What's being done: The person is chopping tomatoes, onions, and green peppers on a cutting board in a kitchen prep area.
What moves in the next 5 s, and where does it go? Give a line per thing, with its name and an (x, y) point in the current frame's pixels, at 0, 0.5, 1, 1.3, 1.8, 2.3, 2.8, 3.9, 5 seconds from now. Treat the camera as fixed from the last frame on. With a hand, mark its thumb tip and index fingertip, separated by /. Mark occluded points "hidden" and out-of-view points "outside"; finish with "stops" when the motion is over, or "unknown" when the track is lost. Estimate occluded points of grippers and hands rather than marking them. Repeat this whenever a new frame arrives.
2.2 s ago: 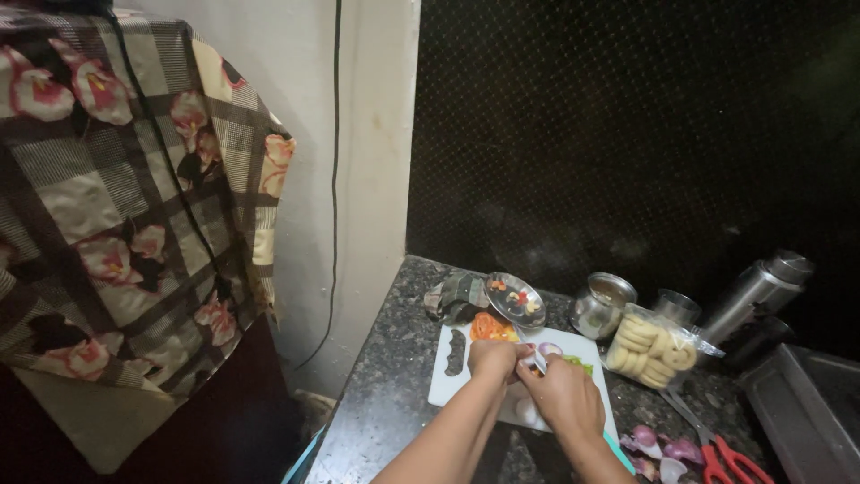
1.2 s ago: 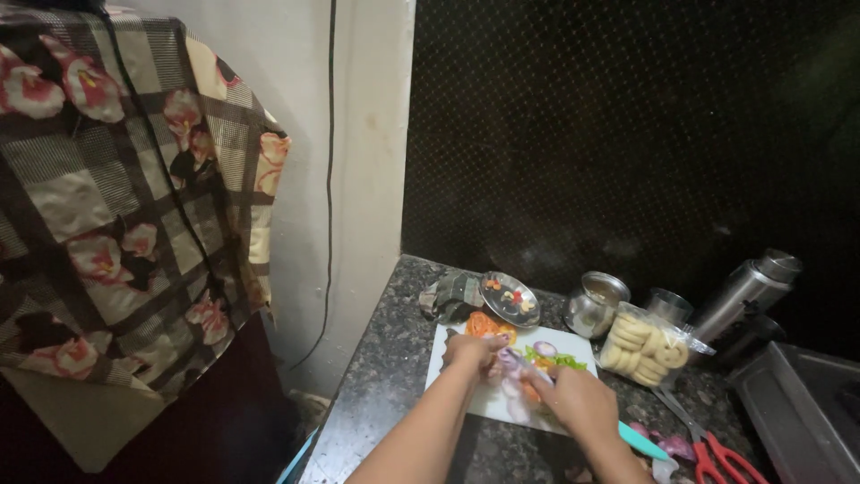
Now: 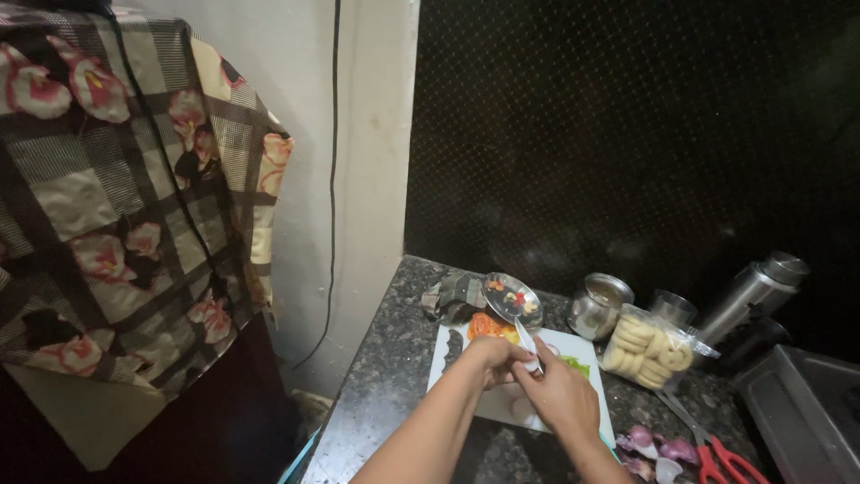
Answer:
knife with teal handle: (540, 363) (541, 363) (540, 366) (540, 368) (566, 409) (568, 404) (551, 371) hidden (572, 366)
peeled red onion piece: (528, 362) (530, 362) (529, 365) (529, 363) (526, 362) (516, 357) (517, 363) (558, 356) (561, 369)
left hand: (527, 354)/(529, 353) (530, 356)/(530, 353) (531, 356)/(531, 352) (530, 353)/(530, 353) (530, 353)/(531, 355) (519, 340)/(511, 343) (518, 360)/(522, 358) (553, 353)/(557, 349) (559, 365)/(559, 367)
right hand: (515, 367)/(538, 336) (518, 367)/(540, 333) (518, 369)/(538, 344) (518, 366)/(538, 344) (519, 365)/(543, 328) (508, 370)/(530, 327) (552, 372)/(550, 348) (572, 349)/(561, 340) (573, 364)/(565, 360)

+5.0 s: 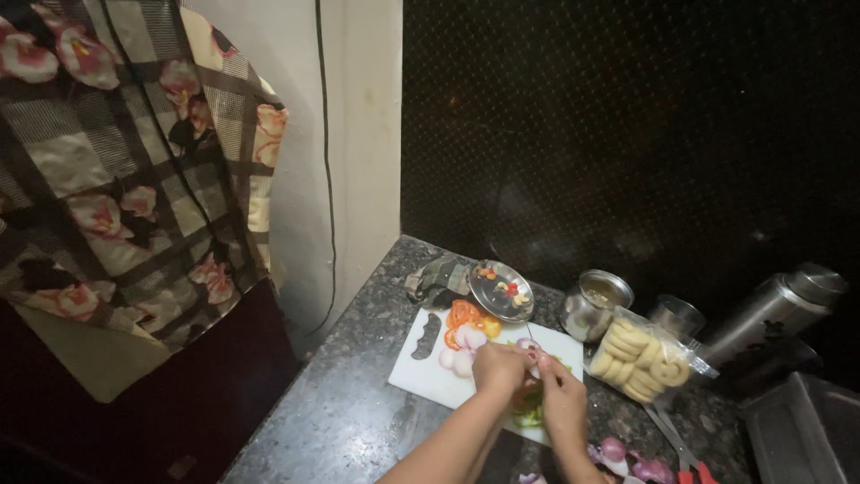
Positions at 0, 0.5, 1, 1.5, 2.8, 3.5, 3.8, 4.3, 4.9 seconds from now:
knife with teal handle: (544, 360) (539, 357) (539, 358) (557, 396) (548, 366) (537, 363) (534, 362) (544, 364) (578, 396)
left hand: (530, 358)/(530, 360) (522, 348)/(530, 353) (521, 351)/(530, 353) (523, 357)/(529, 349) (523, 363)/(523, 354) (513, 357)/(503, 353) (520, 363)/(514, 357) (513, 349)/(504, 350) (541, 353)/(536, 341)
right hand: (544, 359)/(540, 354) (537, 357)/(537, 340) (539, 356)/(542, 352) (536, 357)/(547, 338) (551, 353)/(541, 356) (539, 356)/(533, 367) (535, 359)/(526, 370) (545, 361)/(545, 359) (571, 338)/(562, 328)

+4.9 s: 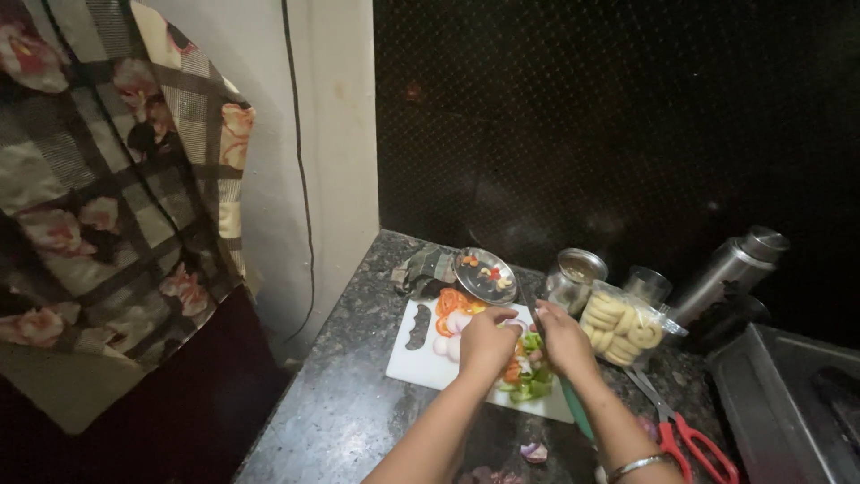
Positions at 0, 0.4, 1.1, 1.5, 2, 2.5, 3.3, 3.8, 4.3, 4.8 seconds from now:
knife with teal handle: (555, 363) (562, 349) (557, 335) (550, 318) (667, 169) (634, 285) (582, 363) (564, 328) stops
peeled red onion piece: (517, 323) (534, 331) hidden hidden hidden hidden hidden hidden hidden hidden
grey-green checked cloth: (422, 270) (422, 270) (422, 270) (422, 270) (422, 270) (431, 258) (439, 247) (458, 248) (463, 241) (458, 222)
small steel plate: (484, 276) (484, 276) (484, 276) (484, 276) (484, 276) (484, 276) (484, 276) (491, 239) (512, 250) hidden
left hand: (518, 327)/(512, 316) (524, 327)/(522, 328) (514, 326)/(509, 319) (510, 289)/(513, 285) (562, 166)/(546, 151) (535, 216)/(531, 214) (470, 261)/(458, 244) (463, 265)/(451, 254) (447, 231)/(428, 233) (521, 240)/(485, 226)
right hand: (545, 311)/(536, 302) (549, 324)/(545, 304) (564, 318)/(554, 305) (547, 280)/(550, 325) (622, 178)/(618, 173) (610, 192)/(592, 225) (569, 324)/(578, 326) (492, 280)/(498, 265) (514, 276)/(519, 272) (514, 216)/(480, 218)

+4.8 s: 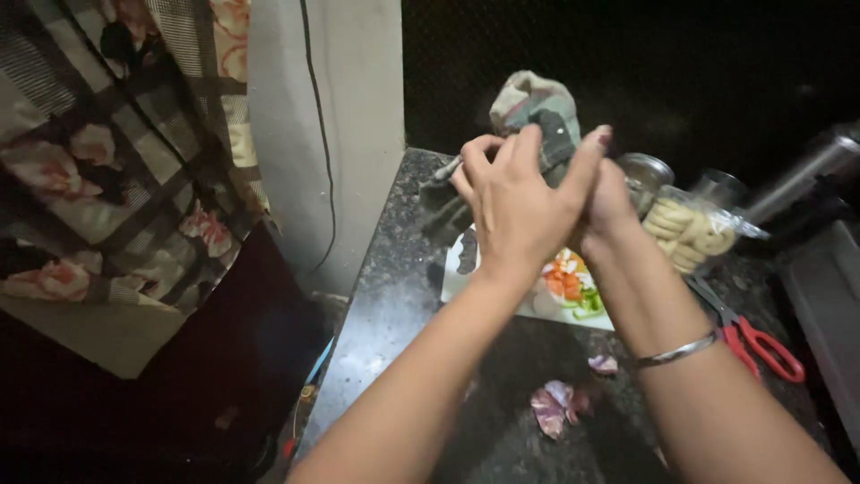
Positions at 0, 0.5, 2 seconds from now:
grey-green checked cloth: (527, 134) (707, 347) outside
left hand: (600, 158)/(543, 143) (659, 195)/(616, 139) (741, 394)/(711, 382)
right hand: (577, 128)/(530, 135) (619, 181)/(574, 184) (772, 430)/(762, 404)

